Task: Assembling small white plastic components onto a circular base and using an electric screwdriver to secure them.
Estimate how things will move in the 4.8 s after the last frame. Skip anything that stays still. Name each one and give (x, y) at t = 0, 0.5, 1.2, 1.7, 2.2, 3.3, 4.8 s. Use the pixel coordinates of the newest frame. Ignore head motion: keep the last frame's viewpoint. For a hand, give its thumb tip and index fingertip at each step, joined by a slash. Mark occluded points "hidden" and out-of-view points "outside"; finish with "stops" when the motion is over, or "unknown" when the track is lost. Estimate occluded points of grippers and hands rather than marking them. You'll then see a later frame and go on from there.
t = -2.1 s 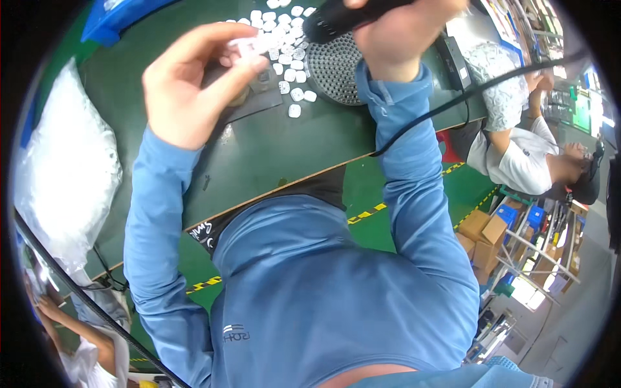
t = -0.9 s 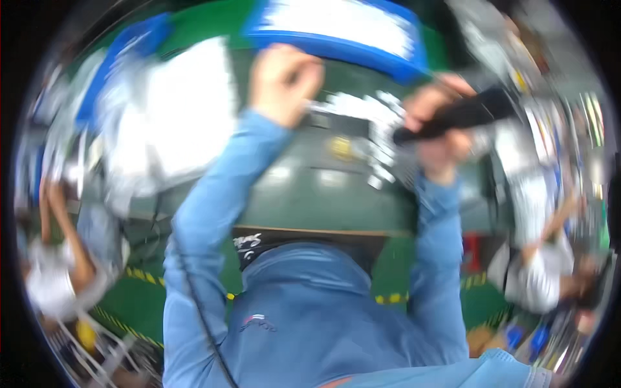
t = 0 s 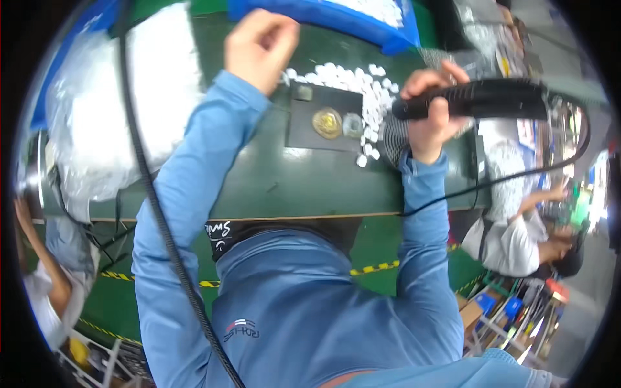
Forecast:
small white plastic bracket: (288, 76) (288, 76) (324, 51) (351, 90) (360, 94) hidden hidden
left hand: (293, 27)/(290, 26) (272, 43)/(272, 39) (311, 49)/(314, 49) (349, 86)/(340, 86) (355, 104)/(354, 96) (329, 85)/(331, 86) (268, 37)/(276, 35)
right hand: (435, 100)/(443, 57) (422, 98)/(435, 59) (475, 134)/(475, 127) (343, 98)/(348, 71) (361, 86)/(359, 84) (363, 105)/(375, 74) (338, 134)/(353, 127)

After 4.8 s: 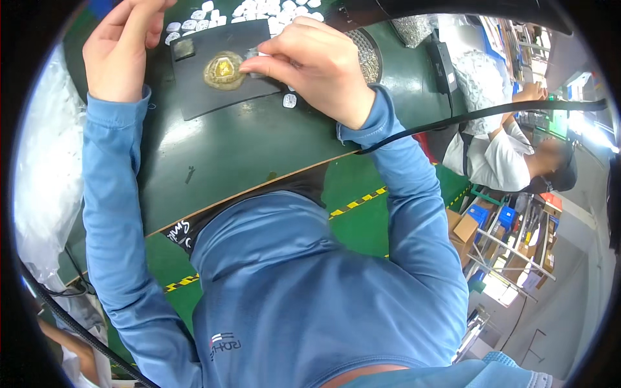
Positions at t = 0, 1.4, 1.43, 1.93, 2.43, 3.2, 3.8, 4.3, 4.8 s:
black electric screwdriver: (456, 8) (456, 8) (456, 8) (456, 8) (456, 8) (415, 17) (374, 32) (471, 74) (462, 71)
small white plastic bracket: hidden (247, 26) (254, 35) (284, 54) (280, 52) (263, 58) (265, 57) (260, 52) (263, 50)
left hand: (148, 6)/outside (225, 28)/(225, 33) (230, 37)/(229, 42) (226, 13)/(228, 22) (236, 22)/(232, 25) (257, 69)/(266, 43) (258, 68)/(263, 43) (251, 65)/(262, 38) (251, 64)/(259, 37)
right hand: (255, 74)/(272, 59) (259, 70)/(261, 27) (255, 66)/(259, 13) (274, 77)/(269, 44) (271, 78)/(269, 47) (303, 89)/(289, 37) unknown

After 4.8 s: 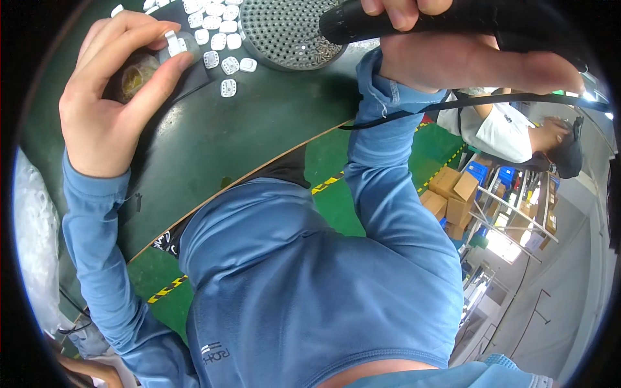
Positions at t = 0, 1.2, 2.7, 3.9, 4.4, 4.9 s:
black electric screwdriver: (456, 17) outside (448, 27) outside hidden hidden
small white plastic bracket: (176, 44) (179, 50) (168, 52) (180, 48) (187, 41) (125, 69)
left hand: (168, 63)/(165, 31) (182, 64)/(173, 36) (169, 67)/(163, 36) (175, 58)/(165, 42) (197, 54)/(180, 34) (171, 63)/(98, 54)

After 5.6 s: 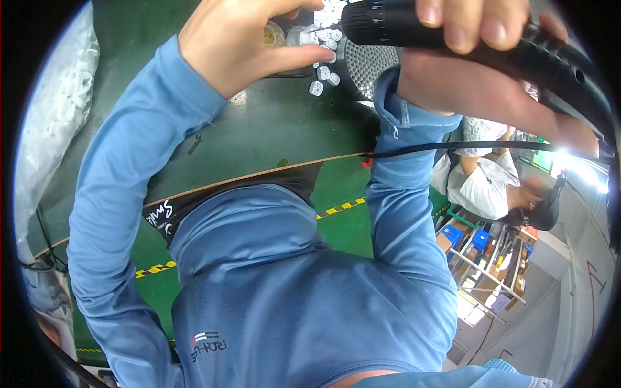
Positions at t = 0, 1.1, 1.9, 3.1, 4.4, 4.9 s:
black electric screwdriver: (480, 41) (467, 31) (369, 20) (446, 31) (489, 18) (489, 18)
small white plastic bracket: (309, 38) (308, 35) (294, 39) hidden hidden hidden
white square plastic cap: hidden hidden hidden hidden outside (403, 84)
left hand: (335, 50)/(322, 4) (311, 48)/(307, 28) (294, 43)/(300, 23) outside outside outside

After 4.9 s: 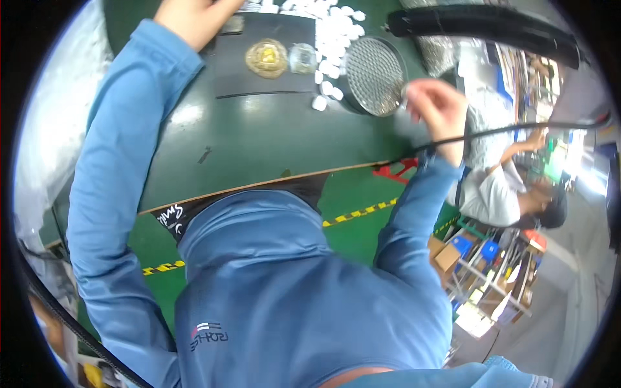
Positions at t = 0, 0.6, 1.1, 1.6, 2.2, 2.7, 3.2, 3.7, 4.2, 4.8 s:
white square plastic cap: (405, 92) (302, 58) (296, 57) (298, 57) (304, 55) stops
left hand: outside outside outside outside outside (230, 8)/(227, 1) outside unknown
right hand: (408, 88)/(405, 84) (308, 65)/(305, 52) (296, 53)/(302, 47) (293, 57)/(299, 48) (286, 73)/(302, 53) (298, 82)/(307, 53) (254, 56)/(261, 30) (239, 61)/(254, 41) (238, 60)/(246, 39) (241, 57)/(250, 36)

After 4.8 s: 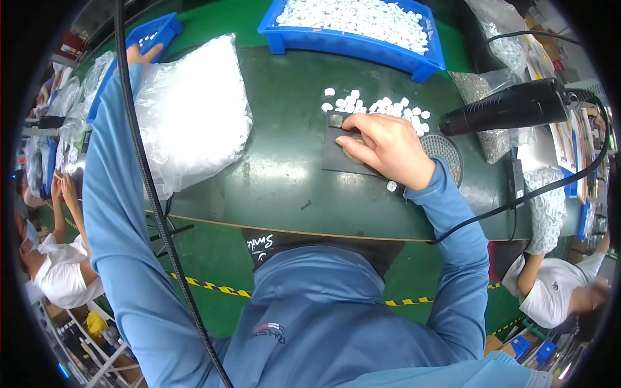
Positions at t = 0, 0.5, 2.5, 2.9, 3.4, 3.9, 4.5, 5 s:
left hand: (161, 47)/(139, 45) (143, 70)/(140, 57) (358, 97)/(363, 88) (358, 99)/(358, 95) (345, 103)/(344, 95) (200, 95)/(202, 87) (173, 83)/(170, 78) (210, 97)/(187, 80)
right hand: (344, 144)/(351, 129) (344, 142)/(351, 129) (396, 96)/(387, 86) (403, 118)/(404, 108) (399, 117)/(398, 112) (398, 120)/(397, 115) (392, 116)/(391, 110) (391, 115)/(388, 108)

